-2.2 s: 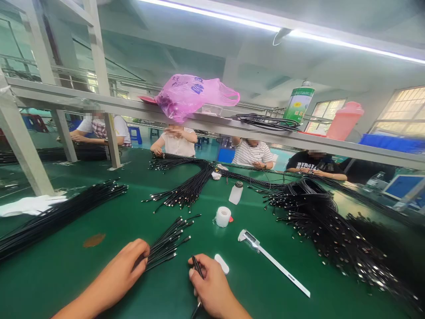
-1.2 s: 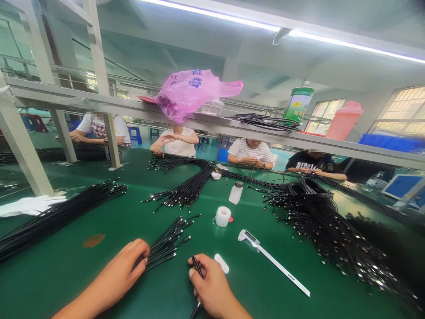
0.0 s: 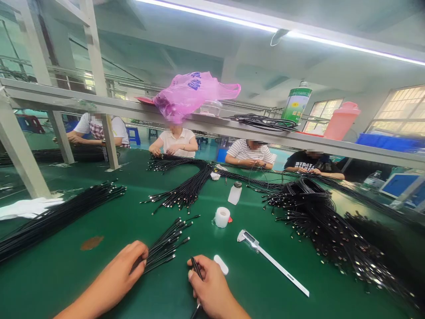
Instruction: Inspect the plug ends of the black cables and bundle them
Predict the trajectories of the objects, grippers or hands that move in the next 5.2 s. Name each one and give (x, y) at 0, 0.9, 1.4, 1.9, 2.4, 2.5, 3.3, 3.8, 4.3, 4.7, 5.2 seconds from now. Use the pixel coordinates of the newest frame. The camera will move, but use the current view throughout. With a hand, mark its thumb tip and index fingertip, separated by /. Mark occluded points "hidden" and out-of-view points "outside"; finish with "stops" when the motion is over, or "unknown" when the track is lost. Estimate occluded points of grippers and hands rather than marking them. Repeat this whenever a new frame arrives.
black utility knife: (197, 269) (197, 270) (197, 269) (197, 270) (197, 271) (197, 271) (198, 276) (199, 279) (198, 272) (199, 269) (199, 268)
left hand: (147, 259)/(144, 265) (148, 260)/(144, 265) (148, 259)/(144, 265) (148, 260)/(143, 265) (148, 260)/(144, 266) (148, 260)/(144, 266) (142, 267)/(146, 267) (141, 272)/(145, 270) (150, 260)/(148, 264) (155, 260)/(150, 251) (157, 262)/(150, 255)
right hand: (185, 273)/(186, 267) (189, 275)/(186, 268) (188, 274)/(186, 267) (188, 275)/(186, 268) (187, 274)/(186, 268) (187, 274)/(186, 269) (188, 278)/(186, 273) (187, 281)/(187, 273) (193, 273)/(187, 271) stops

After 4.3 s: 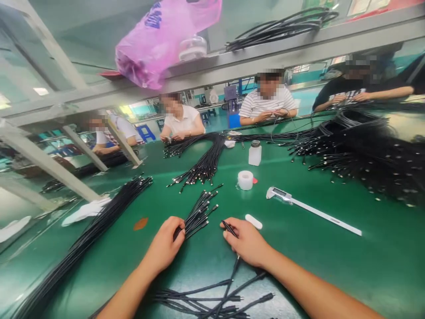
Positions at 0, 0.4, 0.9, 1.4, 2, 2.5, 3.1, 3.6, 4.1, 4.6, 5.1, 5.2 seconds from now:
black utility knife: (230, 230) (231, 229) (230, 228) (244, 235) (250, 226) (248, 225) (247, 225) (247, 226) (250, 224) (231, 236) (237, 228) (237, 227)
handful of black cables: (185, 230) (185, 226) (186, 225) (191, 219) (207, 222) (203, 233) (203, 231) (208, 236) (201, 232) (197, 239) (198, 235) (198, 234)
single black cable: hidden hidden hidden hidden hidden (227, 224) (228, 220) (230, 231) (228, 229) (216, 257) (214, 247) (214, 246)
left hand: (185, 229)/(185, 232) (189, 228)/(184, 222) (191, 229)/(186, 225) (190, 223)/(185, 215) (220, 226)/(215, 228) (218, 235)/(216, 240) (218, 237)/(216, 242) (221, 245)/(220, 250) (215, 234)/(213, 241) (217, 255)/(219, 252) (218, 246)/(210, 245) (218, 244)/(209, 244)
right hand: (226, 233)/(221, 232) (226, 232)/(220, 229) (225, 231)/(220, 228) (231, 210)/(229, 208) (241, 206)/(242, 203) (237, 207)/(237, 206) (236, 211)/(235, 208) (232, 211)/(241, 215) (238, 204)/(239, 209) (211, 239)/(216, 244) (219, 228)/(224, 238) (219, 228)/(221, 234)

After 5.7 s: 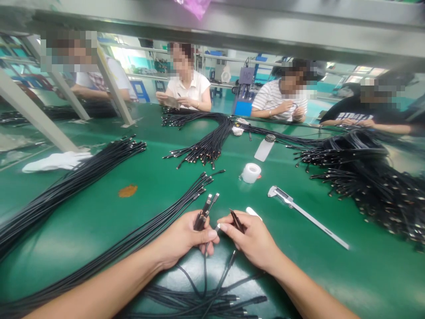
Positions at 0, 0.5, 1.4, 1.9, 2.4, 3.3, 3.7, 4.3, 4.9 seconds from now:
black utility knife: (238, 224) (237, 224) (244, 221) (227, 243) (229, 270) (241, 240) (241, 241) (246, 231) (244, 232)
single black cable: (214, 235) (213, 236) (215, 272) (208, 268) (197, 272) (225, 275) stops
left hand: (222, 234)/(208, 231) (221, 234)/(209, 231) (216, 233)/(216, 222) (214, 232)/(212, 224) (214, 240)/(207, 225) (217, 239)/(212, 228) (217, 232)/(211, 226) (220, 237)/(215, 230) (219, 234)/(219, 225)
right hand: (221, 225)/(217, 231) (221, 225)/(217, 231) (232, 223)/(239, 230) (232, 242)/(224, 241) (221, 287)/(221, 287) (221, 239)/(212, 228) (221, 240)/(212, 229) (231, 216)/(227, 208) (227, 215)/(235, 219)

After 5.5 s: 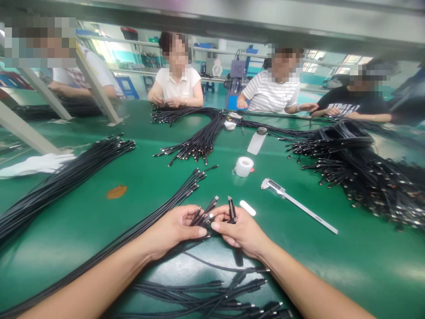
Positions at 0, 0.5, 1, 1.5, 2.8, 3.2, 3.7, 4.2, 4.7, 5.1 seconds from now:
left hand: (211, 234)/(208, 223) (211, 236)/(205, 223) (211, 229)/(204, 222) (211, 234)/(205, 222) (211, 232)/(205, 224) (208, 220)/(207, 219) (212, 233)/(202, 222) (214, 231)/(207, 228) (212, 225)/(201, 227) (212, 225)/(201, 228)
right hand: (213, 226)/(210, 217) (212, 227)/(212, 221) (210, 229)/(211, 225) (207, 224)/(216, 230) (207, 232)/(208, 226) (209, 230)/(211, 228) (217, 215)/(216, 220) (216, 217)/(217, 215) (213, 220)/(216, 219) (213, 221)/(216, 217)

